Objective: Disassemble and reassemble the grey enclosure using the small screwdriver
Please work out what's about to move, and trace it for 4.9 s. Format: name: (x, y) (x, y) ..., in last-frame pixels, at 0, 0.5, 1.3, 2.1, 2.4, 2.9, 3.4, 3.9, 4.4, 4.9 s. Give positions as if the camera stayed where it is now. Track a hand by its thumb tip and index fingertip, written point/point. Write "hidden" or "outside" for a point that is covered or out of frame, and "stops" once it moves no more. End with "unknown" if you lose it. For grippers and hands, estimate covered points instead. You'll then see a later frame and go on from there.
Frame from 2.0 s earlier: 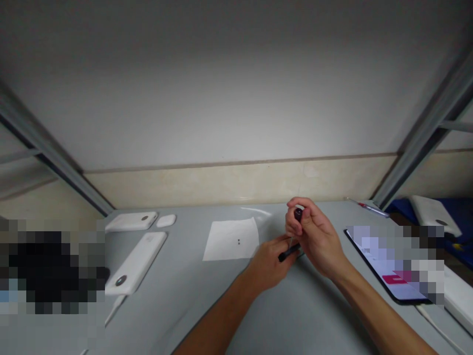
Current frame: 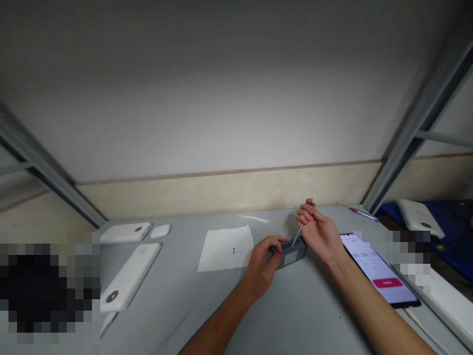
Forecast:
grey enclosure: (290, 253) (289, 251) (286, 246) (285, 246) (285, 246) (285, 246) (284, 245) (277, 234) (282, 249) (286, 234)
small screwdriver: (302, 226) (307, 231) (301, 226) (302, 225) (302, 225) (301, 225) (303, 230) (300, 242) (299, 239) (294, 217)
left hand: (282, 252)/(281, 256) (281, 246)/(280, 251) (273, 242)/(275, 241) (263, 234)/(265, 237) (231, 236)/(236, 240) (241, 231)/(244, 237) (277, 243)/(278, 237) (267, 228)/(267, 228) (295, 267)/(285, 237) (302, 249)/(285, 212)
right hand: (307, 204)/(312, 202) (305, 215)/(313, 206) (298, 213)/(301, 210) (298, 212)/(302, 210) (298, 213)/(301, 210) (299, 213)/(301, 210) (303, 209)/(300, 209) (289, 223)/(282, 213) (279, 225)/(276, 222) (297, 211)/(293, 206)

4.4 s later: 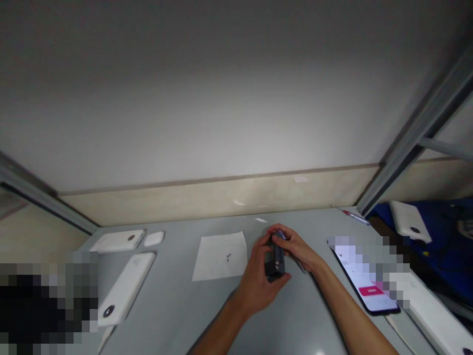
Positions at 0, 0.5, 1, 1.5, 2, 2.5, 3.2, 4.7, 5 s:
grey enclosure: (275, 260) (279, 243) (284, 249) stops
small screwdriver: (292, 251) (288, 226) (301, 221) (288, 215) stops
left hand: (287, 278)/(278, 249) (295, 259)/(279, 222) (303, 274)/(283, 226) (308, 283)/(283, 225) (304, 273)/(284, 227) (301, 268)/(284, 227) stops
right hand: (272, 238)/(270, 233) (291, 220)/(288, 214) (300, 214)/(298, 206) (287, 194)/(294, 211) (292, 194)/(301, 209) (294, 194)/(302, 209) (293, 194)/(302, 209) (292, 194)/(299, 210) (290, 195)/(298, 209)

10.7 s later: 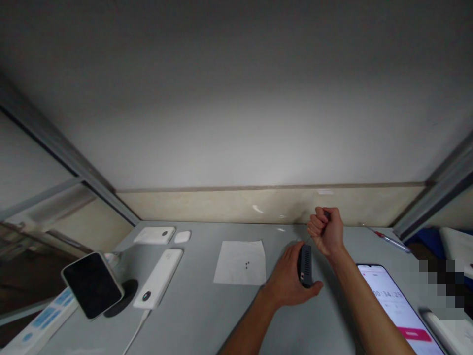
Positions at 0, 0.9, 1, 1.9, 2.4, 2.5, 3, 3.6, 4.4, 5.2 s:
grey enclosure: (305, 265) (307, 267) (307, 267) (317, 280) (308, 267) (306, 264) (291, 259) (290, 259) (292, 257) (289, 261)
small screwdriver: (317, 230) (313, 238) (314, 235) (336, 228) (329, 228) (324, 226) (296, 237) (296, 238) (290, 240) (287, 243)
left hand: (322, 290)/(306, 243) (323, 292)/(311, 246) (327, 298)/(307, 243) (328, 306)/(310, 261) (313, 276)/(305, 262) (310, 274)/(303, 261) (302, 260)/(295, 252) (302, 260)/(294, 252) (305, 263)/(295, 250) (301, 259)/(299, 258)
right hand: (321, 208)/(329, 223) (317, 220)/(325, 227) (322, 218)/(329, 224) (344, 203)/(354, 216) (334, 202)/(341, 216) (327, 200)/(333, 215) (300, 212)/(301, 240) (297, 214)/(301, 242) (288, 219)/(289, 234) (287, 236)/(284, 241)

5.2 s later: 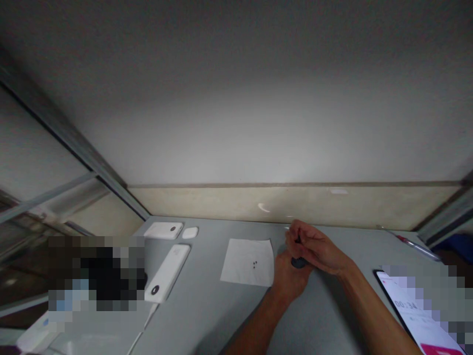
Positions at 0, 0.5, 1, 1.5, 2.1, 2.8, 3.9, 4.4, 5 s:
grey enclosure: (299, 262) (299, 262) (299, 262) (299, 263) (301, 261) (302, 261) (309, 263) (310, 261) (314, 264)
small screwdriver: (299, 244) (298, 240) (298, 239) (296, 241) (298, 241) (299, 241) (308, 236) (313, 234) (337, 226)
left hand: (312, 261)/(309, 259) (313, 261)/(310, 252) (314, 262)/(309, 249) (311, 264)/(310, 254) (311, 263)/(307, 250) (315, 265)/(307, 255) (311, 264)/(306, 255) (300, 257)/(303, 261) (252, 263)/(257, 262)
right hand: (299, 235)/(295, 241) (301, 231)/(289, 235) (303, 230)/(293, 233) (297, 238)/(292, 239) (300, 230)/(298, 238) (299, 214)/(300, 225) (313, 206)/(316, 217) (321, 203)/(324, 214) (352, 194)/(353, 206)

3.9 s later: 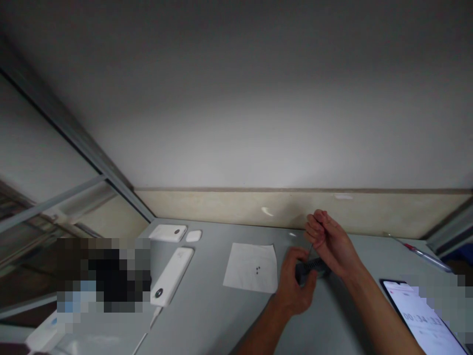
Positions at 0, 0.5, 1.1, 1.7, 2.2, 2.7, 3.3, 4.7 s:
grey enclosure: (313, 270) (315, 269) (319, 272) (319, 272) (314, 264) (305, 258) (309, 258) (329, 295)
small screwdriver: (313, 244) (318, 241) (342, 234) (344, 227) (369, 266) (371, 284) (370, 282) hidden
grey vented enclosure cover: hidden hidden hidden hidden hidden (303, 252) (308, 251) (329, 250)
left hand: (315, 272)/(310, 262) (304, 264)/(307, 268) (256, 268)/(260, 268) (254, 269)/(259, 268) (309, 269)/(304, 253) (298, 259)/(288, 249) (303, 264)/(298, 253) (305, 292)/(311, 296)
right hand: (317, 213)/(321, 223) (325, 210)/(328, 221) (357, 202)/(358, 214) (332, 215)/(331, 228) (331, 248)/(320, 243) (319, 245)/(321, 248) (322, 248)/(324, 249) (336, 250)/(327, 244)

